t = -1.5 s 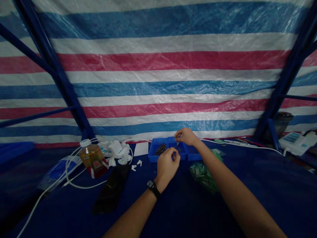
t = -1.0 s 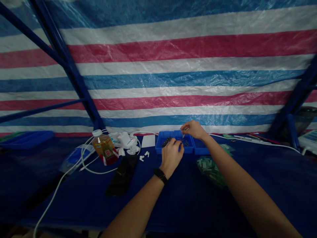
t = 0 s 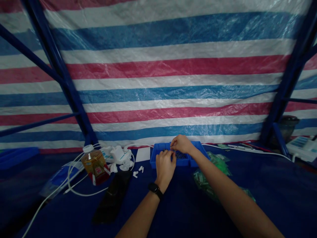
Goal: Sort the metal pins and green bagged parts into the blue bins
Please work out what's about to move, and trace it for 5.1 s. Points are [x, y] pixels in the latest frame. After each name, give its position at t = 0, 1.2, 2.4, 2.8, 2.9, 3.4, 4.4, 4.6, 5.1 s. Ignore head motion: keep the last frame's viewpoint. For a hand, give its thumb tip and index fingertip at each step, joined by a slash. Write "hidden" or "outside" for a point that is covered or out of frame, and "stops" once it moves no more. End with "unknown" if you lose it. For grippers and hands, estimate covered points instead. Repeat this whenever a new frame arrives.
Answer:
left hand: [173, 154]/[174, 155] [172, 154]/[173, 156] [173, 153]/[173, 154] [164, 150]/[165, 147] [162, 149]/[163, 149] [168, 151]/[168, 153] [173, 152]/[172, 152] [175, 152]/[173, 153] [173, 151]/[169, 153]
right hand: [172, 148]/[170, 147] [176, 147]/[172, 147] [177, 144]/[174, 144] [177, 156]/[173, 156] [177, 157]/[173, 157] [177, 148]/[174, 147] [172, 147]/[171, 145] [171, 148]/[170, 146] [169, 149]/[168, 146]

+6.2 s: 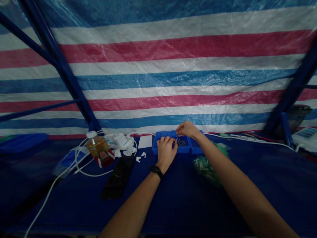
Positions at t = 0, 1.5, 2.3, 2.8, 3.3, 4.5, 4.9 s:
blue plastic bin: [183, 143] [179, 143] [181, 142] [179, 147] [168, 141] [189, 149] [196, 154]
bunch of long silver pins: [182, 143] hidden [182, 153] [179, 156] [170, 150] [189, 157] hidden
left hand: [176, 141]/[176, 143] [169, 153]/[170, 142] [176, 137]/[171, 130] [175, 145]/[165, 133] [162, 137]/[154, 131] [188, 166]/[178, 146] [192, 171]/[187, 153]
right hand: [176, 134]/[175, 133] [177, 150]/[176, 147] [191, 162]/[186, 157] [199, 170]/[193, 165] [189, 150]/[187, 146] [181, 175]/[199, 150] [183, 174]/[193, 153]

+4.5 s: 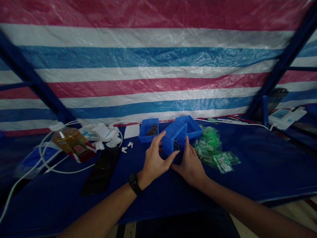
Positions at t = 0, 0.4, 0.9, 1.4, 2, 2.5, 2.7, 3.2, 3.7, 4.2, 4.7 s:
blue plastic bin: [175, 136] [181, 140] [161, 120] [171, 125] [168, 128] stops
blue plastic bin: [149, 130] [149, 130] [149, 130] [149, 130] [146, 130] [143, 128] [148, 128] [157, 135] [163, 139] [173, 136] [177, 139]
bunch of long silver pins: [176, 145] hidden hidden hidden [177, 164] stops
bunch of short bronze pins: [152, 130] [152, 130] hidden hidden [150, 132] [145, 133] [152, 133] [161, 142] [166, 144] [175, 149] [175, 157]
left hand: [177, 153]/[165, 134] [180, 157]/[174, 141] [160, 123]/[143, 109] [165, 117]/[160, 112] [142, 133]/[141, 134] [144, 134]/[139, 132] [152, 136]/[142, 126] [161, 142]/[145, 121] [168, 150]/[154, 124] [175, 155]/[163, 131] [172, 155]/[171, 137]
right hand: [170, 163]/[188, 136] [171, 161]/[181, 140] [174, 159]/[176, 149] [174, 159]/[175, 149] [172, 132]/[170, 128] [170, 140]/[166, 139] [175, 136]/[170, 136] [177, 154]/[177, 142] [173, 163]/[181, 141] [173, 162]/[185, 141] [172, 162]/[181, 143]

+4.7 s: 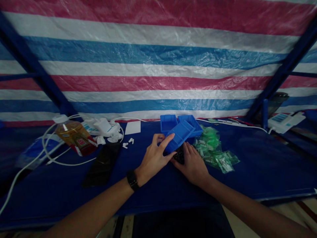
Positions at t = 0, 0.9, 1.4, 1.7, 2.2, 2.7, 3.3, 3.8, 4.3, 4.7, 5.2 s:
blue plastic bin: [178, 136] [147, 114] [150, 126] stops
left hand: [172, 153]/[173, 134] [148, 121]/[127, 110] [143, 122]/[142, 121] [159, 144]/[162, 141] [162, 146]/[164, 145] [162, 146]/[165, 143] [159, 144]/[163, 144] [160, 144]/[159, 144] [157, 146]/[157, 141] [156, 147]/[157, 142] [160, 154]/[163, 153]
right hand: [172, 159]/[181, 141] [178, 149]/[179, 141] [180, 142]/[175, 141] [185, 144]/[177, 143] [185, 142]/[180, 141] [188, 145]/[180, 142] [186, 139]/[182, 137] [184, 141]/[181, 138] [165, 142]/[162, 142] [164, 142]/[160, 140] [167, 147]/[167, 147]

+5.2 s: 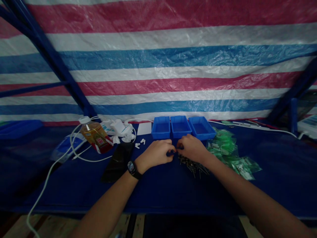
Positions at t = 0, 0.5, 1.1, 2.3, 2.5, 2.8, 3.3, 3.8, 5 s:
left hand: [171, 155]/[174, 154] [170, 151]/[173, 152] [167, 151]/[170, 150] [162, 138]/[165, 137] [167, 139]/[170, 137] [179, 146]/[181, 140] [177, 141]/[179, 140] [157, 138]/[157, 137] [161, 148]/[162, 145]
right hand: [178, 148]/[178, 148] [180, 144]/[177, 144] [196, 141]/[189, 140] [198, 144]/[190, 145] [200, 146]/[194, 147] [188, 142]/[186, 140] [182, 138]/[180, 138] [192, 145]/[186, 145] [180, 147]/[178, 147]

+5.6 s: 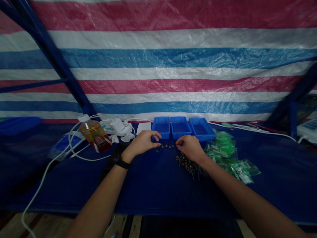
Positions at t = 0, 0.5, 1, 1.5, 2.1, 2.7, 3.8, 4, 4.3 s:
small green bag of parts: hidden hidden [226, 137] [226, 124] [191, 137] [197, 124] stops
small green bag of parts: hidden hidden hidden [222, 130] [183, 141] [182, 139] hidden hidden hidden
left hand: [160, 145]/[162, 140] [165, 138]/[166, 138] [171, 140]/[173, 142] [182, 138]/[182, 135] [189, 144]/[181, 144] [185, 141]/[180, 143] [181, 142]/[182, 142] stops
right hand: [179, 146]/[175, 145] [215, 128]/[214, 122] [224, 135]/[224, 132] [227, 119]/[227, 115] [195, 135]/[198, 135] [200, 116]/[199, 117] [194, 126]/[193, 125] [195, 127]/[193, 124] [195, 124]/[192, 121]

